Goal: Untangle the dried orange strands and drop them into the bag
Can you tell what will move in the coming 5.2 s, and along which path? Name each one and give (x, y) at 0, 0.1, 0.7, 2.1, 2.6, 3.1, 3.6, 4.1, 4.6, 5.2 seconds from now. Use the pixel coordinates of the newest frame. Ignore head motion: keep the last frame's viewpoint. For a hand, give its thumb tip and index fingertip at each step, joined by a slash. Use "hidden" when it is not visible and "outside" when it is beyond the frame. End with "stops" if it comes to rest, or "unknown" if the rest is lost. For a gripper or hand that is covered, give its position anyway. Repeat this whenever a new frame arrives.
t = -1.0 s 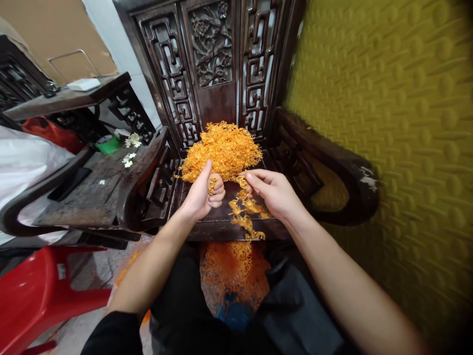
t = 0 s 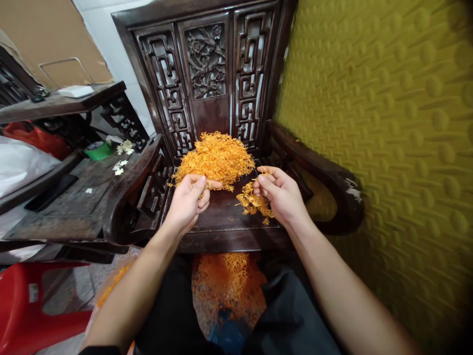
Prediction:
branching orange sprig: (253, 198) (251, 198) (236, 208) (254, 191) (271, 212) (242, 209) (246, 196) (254, 199) (253, 196) (250, 218)
handful of orange florets: (202, 193) hidden hidden hidden (193, 183) (212, 197) (219, 205) (226, 216) (220, 197) (219, 195)
left hand: (207, 175)/(203, 183) (217, 180)/(216, 183) (234, 192)/(229, 195) (187, 174)/(184, 177) (193, 177)/(194, 176) (235, 193)/(227, 198) (246, 205)/(238, 196) (244, 210)/(237, 220) (234, 193)/(236, 190) (239, 194)/(239, 196)
right hand: (258, 175)/(259, 170) (255, 177)/(255, 170) (234, 200)/(240, 190) (289, 177)/(294, 180) (290, 178)/(297, 173) (252, 184)/(255, 180) (240, 194)/(248, 191) (265, 178)/(275, 178) (271, 178)/(278, 170) (259, 195)/(266, 171)

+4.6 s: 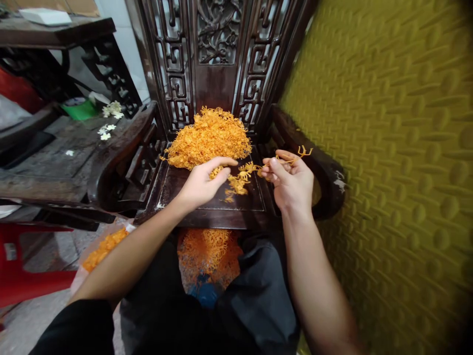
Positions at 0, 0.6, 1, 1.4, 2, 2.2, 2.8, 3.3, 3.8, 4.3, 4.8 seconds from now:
branching orange sprig: (248, 176) (244, 195) (235, 175) (231, 188) (233, 201) (232, 201) (248, 206) (236, 205) (235, 207) (251, 207) (249, 205)
handful of orange florets: (216, 173) (215, 171) (214, 170) (208, 164) (203, 165) (201, 166) (197, 167) (215, 178) (213, 176) hidden hidden
left hand: (231, 170)/(233, 167) (236, 171)/(235, 174) (235, 171)/(234, 173) (225, 153)/(225, 167) (235, 170)/(230, 176) (227, 171)/(224, 175) (197, 138)/(192, 153) (234, 179)/(224, 182) (232, 171)/(221, 178) (204, 146)/(202, 152) (239, 171)/(232, 188)
right hand: (270, 159)/(277, 153) (257, 173)/(267, 150) (241, 173)/(254, 176) (229, 177)/(237, 172) (222, 188)/(226, 181) (223, 186)/(224, 179) (243, 185)/(246, 184) (235, 176)/(241, 176) (226, 185)/(245, 180) (242, 181)/(263, 178) (242, 175)/(259, 174)

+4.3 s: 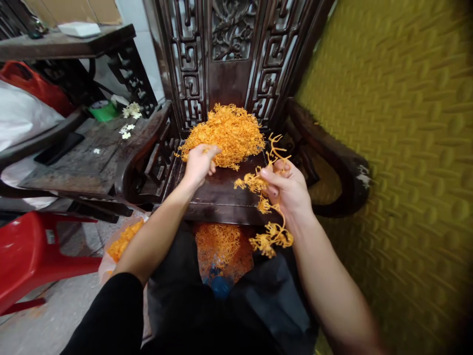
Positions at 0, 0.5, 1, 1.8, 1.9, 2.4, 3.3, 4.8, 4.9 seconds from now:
branching orange sprig: (268, 199) (265, 197) (259, 182) (264, 194) (262, 194) (287, 188) (273, 202) (281, 177) (268, 189)
handful of orange florets: hidden hidden hidden (244, 174) (242, 174) (244, 180) (245, 188) hidden (234, 172)
left hand: (219, 140)/(217, 146) (256, 164)/(248, 181) (239, 148)/(230, 161) (268, 175)/(264, 172) (268, 172)/(261, 179) (254, 168)/(251, 181) (262, 196)/(254, 195) (250, 172)/(246, 187) (238, 162)/(241, 172)
right hand: (259, 173)/(281, 171) (259, 167)/(277, 167) (269, 164)/(293, 178) (269, 159)/(277, 168) (265, 162)/(276, 170) (308, 159)/(318, 172) (282, 177)/(289, 175) (282, 156)/(298, 164) (271, 163)/(287, 168)

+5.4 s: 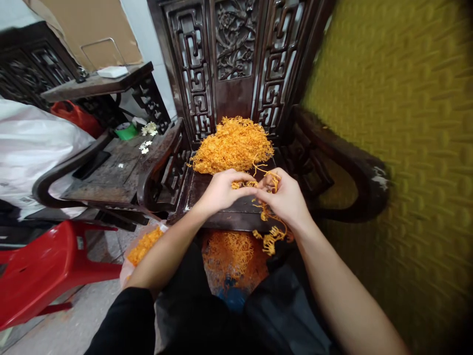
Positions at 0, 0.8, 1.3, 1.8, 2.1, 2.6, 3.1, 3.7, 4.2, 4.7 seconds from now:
branching orange sprig: (266, 205) (273, 200) (267, 199) (274, 199) (280, 191) (288, 190) (283, 185) (283, 178) (290, 188) (278, 196)
handful of orange florets: (236, 184) (235, 180) (246, 188) (246, 190) (253, 187) (241, 180) (262, 194) (202, 214) (145, 232) (147, 252)
left hand: (256, 186)/(254, 182) (253, 183)/(254, 181) (260, 189)/(260, 190) (264, 185)/(261, 190) (267, 180)/(262, 187) (249, 173)/(262, 164) (282, 201)/(270, 194) (281, 199)/(270, 204) (151, 227)/(150, 203) (162, 243)/(157, 236)
right hand: (248, 189)/(266, 186) (277, 177)/(286, 177) (263, 186)/(274, 177) (273, 176)/(296, 181) (298, 168)/(323, 176) (293, 167)/(309, 175) (288, 165)/(302, 173) (279, 160)/(294, 168) (290, 174)/(303, 175) (273, 178)/(285, 179)

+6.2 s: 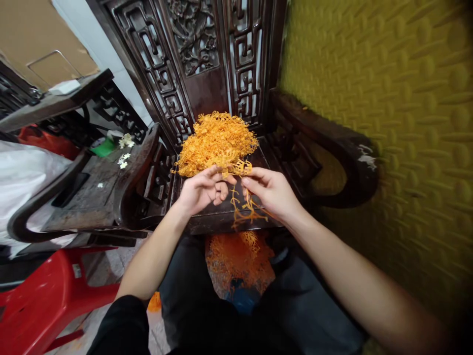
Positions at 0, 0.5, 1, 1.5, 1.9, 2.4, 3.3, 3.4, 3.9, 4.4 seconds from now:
branching orange sprig: (241, 187) (235, 195) (232, 211) (232, 212) (239, 200) (251, 196) (244, 215) (246, 203) (260, 188) (246, 196)
handful of orange florets: hidden hidden hidden hidden hidden hidden hidden hidden (216, 180) (199, 181)
left hand: (222, 178)/(231, 174) (244, 198)/(224, 157) (208, 179)/(210, 159) (227, 197)/(228, 194) (220, 166)/(217, 171) (222, 170)/(224, 167) (239, 178)/(234, 186) (240, 177)/(238, 188) (214, 165)/(216, 175) (204, 174)/(202, 173)
right hand: (240, 180)/(238, 179) (233, 181)/(233, 185) (229, 190)/(233, 202) (229, 202)/(235, 214) (234, 194)/(241, 205) (246, 173)/(246, 179) (237, 170)/(242, 180) (237, 169)/(241, 178) (265, 150)/(260, 148) (233, 179)/(229, 172)

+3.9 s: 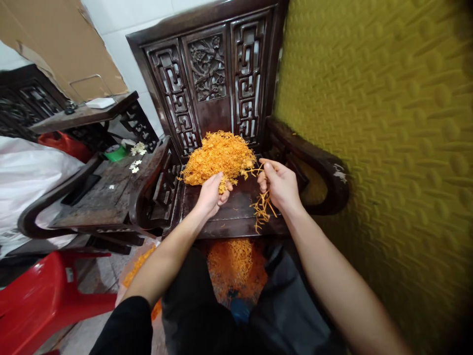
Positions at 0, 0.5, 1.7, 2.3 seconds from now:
branching orange sprig: (260, 193) (249, 199) (246, 193) (254, 198)
handful of orange florets: (224, 184) (208, 186) (206, 189) (233, 194)
left hand: (223, 172)/(224, 181) (213, 180)/(211, 178) (222, 181)/(216, 188) (240, 196)/(233, 203)
right hand: (265, 162)/(260, 161) (239, 185)/(235, 179) (243, 187)/(242, 190) (252, 167)/(253, 170)

